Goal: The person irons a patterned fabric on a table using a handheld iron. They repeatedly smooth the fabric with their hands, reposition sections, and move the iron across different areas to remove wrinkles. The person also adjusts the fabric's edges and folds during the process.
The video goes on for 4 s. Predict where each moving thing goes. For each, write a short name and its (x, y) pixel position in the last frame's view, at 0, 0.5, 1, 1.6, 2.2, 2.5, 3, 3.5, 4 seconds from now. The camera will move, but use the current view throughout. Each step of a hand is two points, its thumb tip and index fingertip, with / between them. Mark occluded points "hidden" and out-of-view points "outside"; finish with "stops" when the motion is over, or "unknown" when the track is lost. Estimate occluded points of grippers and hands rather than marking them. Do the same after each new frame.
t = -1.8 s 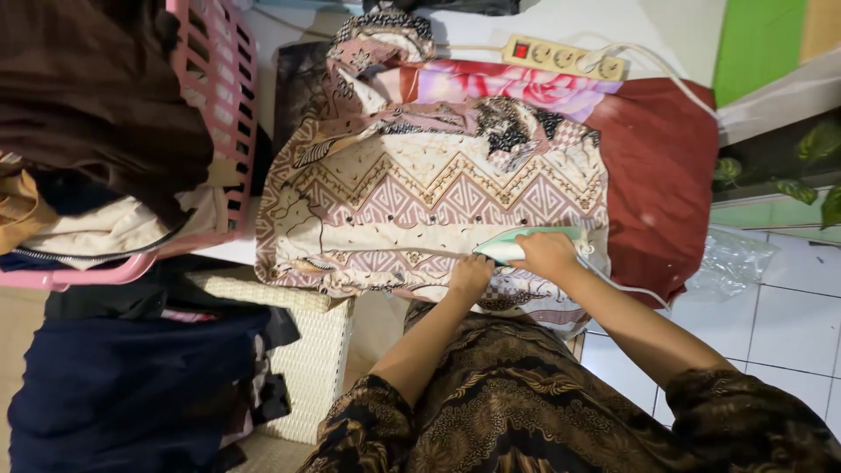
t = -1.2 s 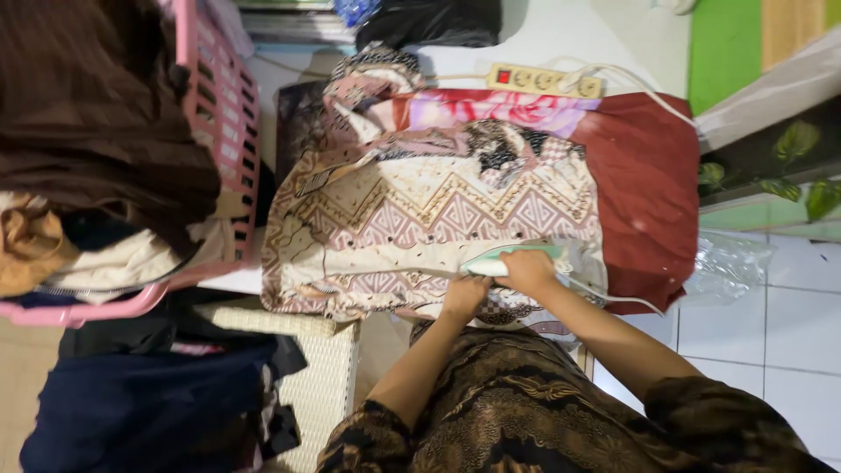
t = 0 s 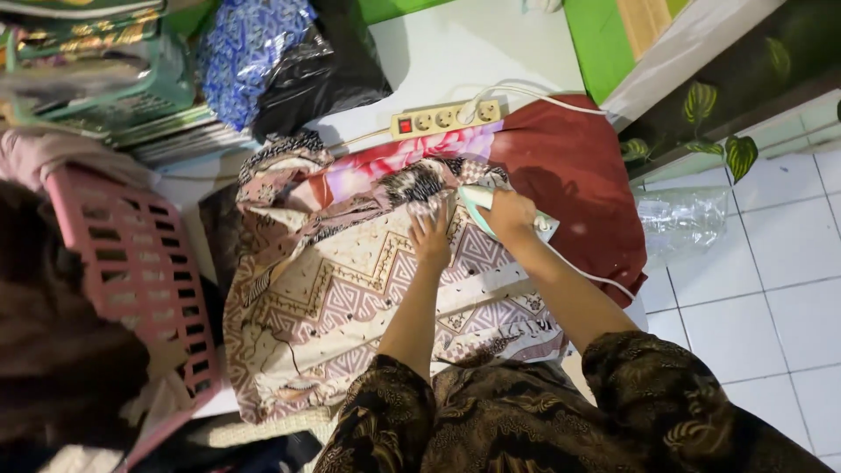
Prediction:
mint green and white iron: (499, 213) (495, 188) (495, 174) (498, 181) (502, 182) (494, 221) (497, 225) (500, 215) (511, 208)
cream and pink patterned batik shirt: (388, 276) (387, 266) (377, 260) (376, 238) (377, 237) (380, 246) (379, 244) (385, 243) (393, 233)
left hand: (441, 243)/(441, 206) (453, 187)/(439, 165) (464, 211)/(448, 185) (458, 144)/(475, 128) (461, 145)/(488, 135) (489, 172)/(496, 163) (500, 173)/(504, 173) (517, 180)/(521, 183) (538, 148)/(547, 148)
right hand: (477, 213)/(496, 205) (472, 183)/(491, 177) (472, 168)/(491, 165) (479, 166)/(494, 168) (480, 176)/(501, 167) (468, 220)/(482, 200) (476, 217)/(479, 210) (478, 220)/(484, 206) (487, 194)/(491, 192)

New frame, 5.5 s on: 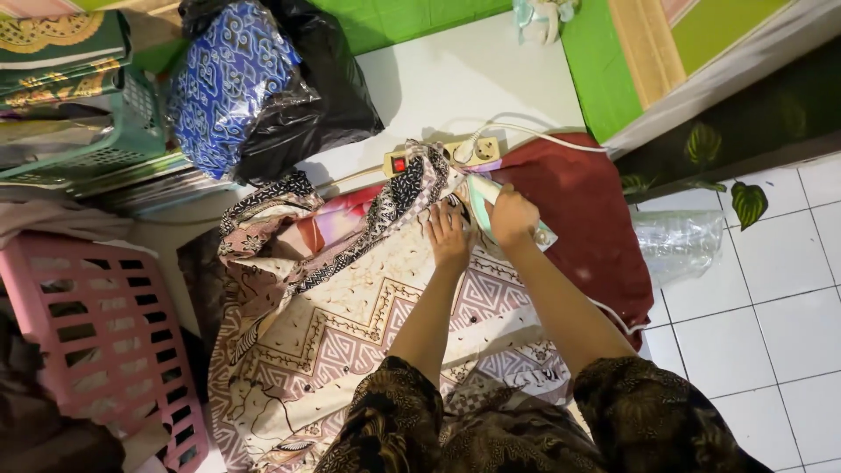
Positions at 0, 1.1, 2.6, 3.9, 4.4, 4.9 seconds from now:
mint green and white iron: (503, 213) (488, 261) (470, 244) (457, 253) (491, 265) (324, 318)
cream and pink patterned batik shirt: (388, 309) (373, 307) (345, 336) (345, 336) (349, 348) (325, 350)
left hand: (472, 230)/(456, 204) (481, 204)/(483, 201) (428, 260)/(408, 239) (449, 320)/(450, 306) (368, 349)/(373, 344) (286, 384)/(274, 400)
right hand: (484, 202)/(505, 198) (456, 259)/(472, 247) (451, 251)/(460, 228) (434, 259)/(447, 239) (471, 262)/(495, 247) (313, 327)/(323, 300)

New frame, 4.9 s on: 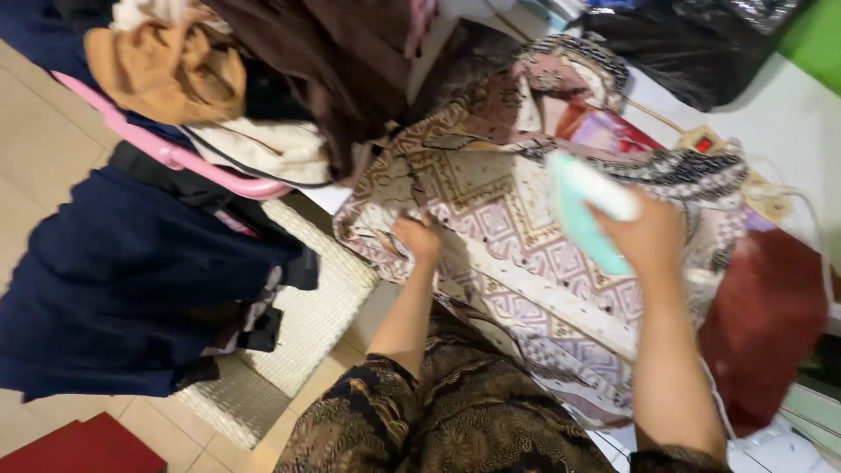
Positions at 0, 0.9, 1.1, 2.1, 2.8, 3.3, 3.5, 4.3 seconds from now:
mint green and white iron: (598, 213) (473, 201) (474, 191) (537, 228) (529, 211) (534, 239) (535, 236) (603, 241)
cream and pink patterned batik shirt: (532, 230) (536, 213) (542, 217) (559, 225) (570, 237) (567, 240) (561, 244) (550, 238)
left hand: (423, 212)/(401, 211) (445, 225)/(441, 233) (450, 233)/(443, 241) (452, 226)/(447, 235) (451, 229)/(446, 237) (448, 231)/(442, 239) (444, 236)/(440, 243) (504, 250)/(517, 214)
right hand: (588, 210)/(611, 201) (455, 207)/(468, 189) (449, 190)/(471, 178) (514, 239)/(532, 226) (509, 236)/(517, 218) (517, 228)/(539, 230) (520, 222)/(543, 229) (597, 217)/(616, 232)

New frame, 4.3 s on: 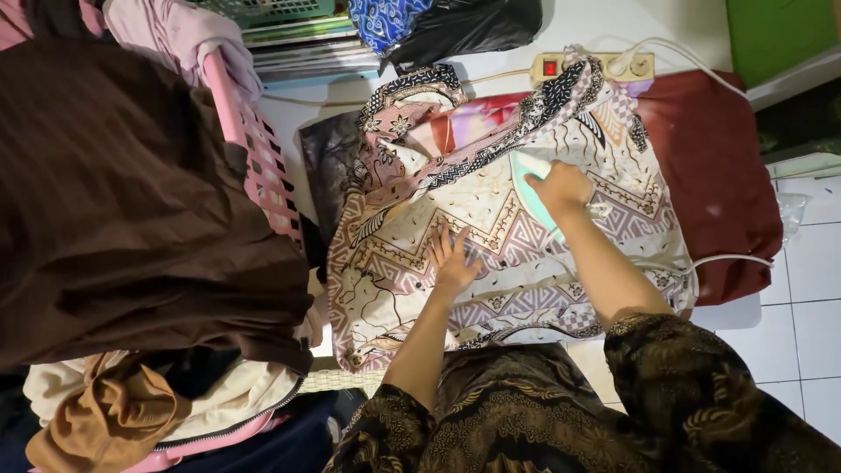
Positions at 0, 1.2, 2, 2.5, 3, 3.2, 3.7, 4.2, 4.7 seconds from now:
mint green and white iron: (545, 192) (477, 206) (590, 166) (610, 174) (627, 198) (651, 200) (634, 150) (660, 127) (660, 131)
cream and pink patterned batik shirt: (506, 223) (525, 221) (525, 212) stops
left hand: (481, 262)/(467, 227) (426, 193)/(412, 178) (501, 218)/(504, 204) (542, 258)/(552, 228) (561, 250)/(551, 229) (564, 255)/(560, 234) (593, 238)/(575, 226) (595, 256)/(580, 218) (599, 267)/(582, 225)
right hand: (525, 180)/(549, 177) (448, 217)/(461, 204) (556, 164)/(579, 161) (570, 187)/(576, 167) (582, 212)/(584, 192) (600, 209)/(615, 189) (595, 151)/(620, 139) (615, 131)/(639, 128) (622, 127)/(649, 126)

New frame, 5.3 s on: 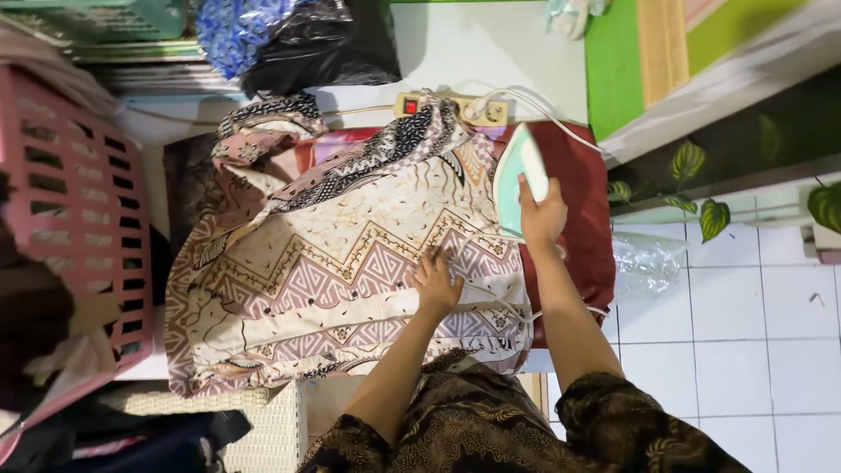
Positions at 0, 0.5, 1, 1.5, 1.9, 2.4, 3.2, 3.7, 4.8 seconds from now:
mint green and white iron: (523, 181) (538, 195) (552, 202) stops
cream and pink patterned batik shirt: (355, 256) (355, 256) (355, 256) (335, 257) (344, 248) (329, 242) (331, 253) (340, 269) (349, 270)
left hand: (463, 281)/(448, 248) (469, 271)/(469, 252) (370, 284)/(370, 275) (254, 242)/(268, 237) (262, 255)/(267, 250) (265, 251)/(266, 249) (287, 238)/(279, 223) (295, 303)/(293, 291) (276, 291)/(260, 292)
right hand: (520, 178)/(535, 190) (531, 209)/(545, 205) (495, 244)/(527, 244) (365, 219)/(369, 217) (374, 162)/(384, 167) (428, 184)/(428, 185) (409, 221)/(394, 197) (431, 242)/(412, 214) (522, 301)/(537, 286)

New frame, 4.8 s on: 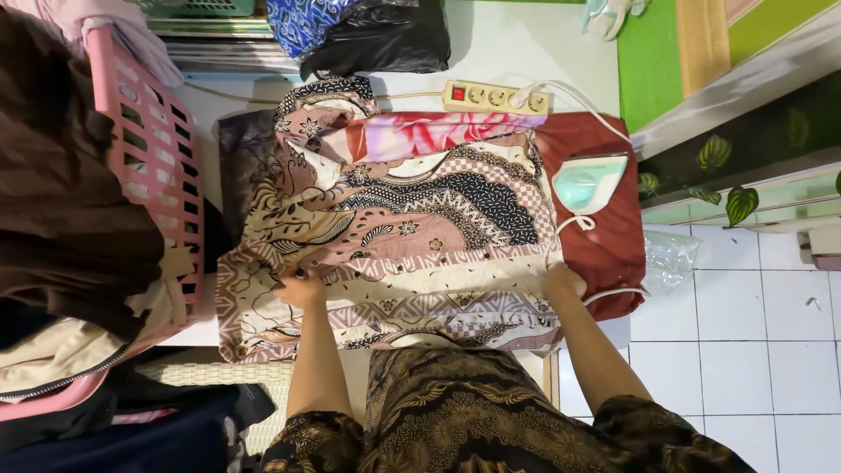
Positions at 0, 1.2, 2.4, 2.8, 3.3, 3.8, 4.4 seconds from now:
cream and pink patterned batik shirt: (394, 236) (417, 241) (411, 234) (415, 247) (414, 227) (426, 243) (409, 240)
left hand: (307, 266)/(292, 266) (283, 250)/(277, 252) (295, 268)/(286, 240) (287, 252)/(294, 251) (276, 209)/(264, 207) (278, 220)/(267, 218) (339, 235)/(314, 210)
right hand: (545, 284)/(559, 271) (329, 285)/(323, 247) (311, 263)/(272, 223) (318, 270)/(276, 227) (310, 263)/(283, 222) (319, 291)/(292, 271) (386, 234)/(390, 204)

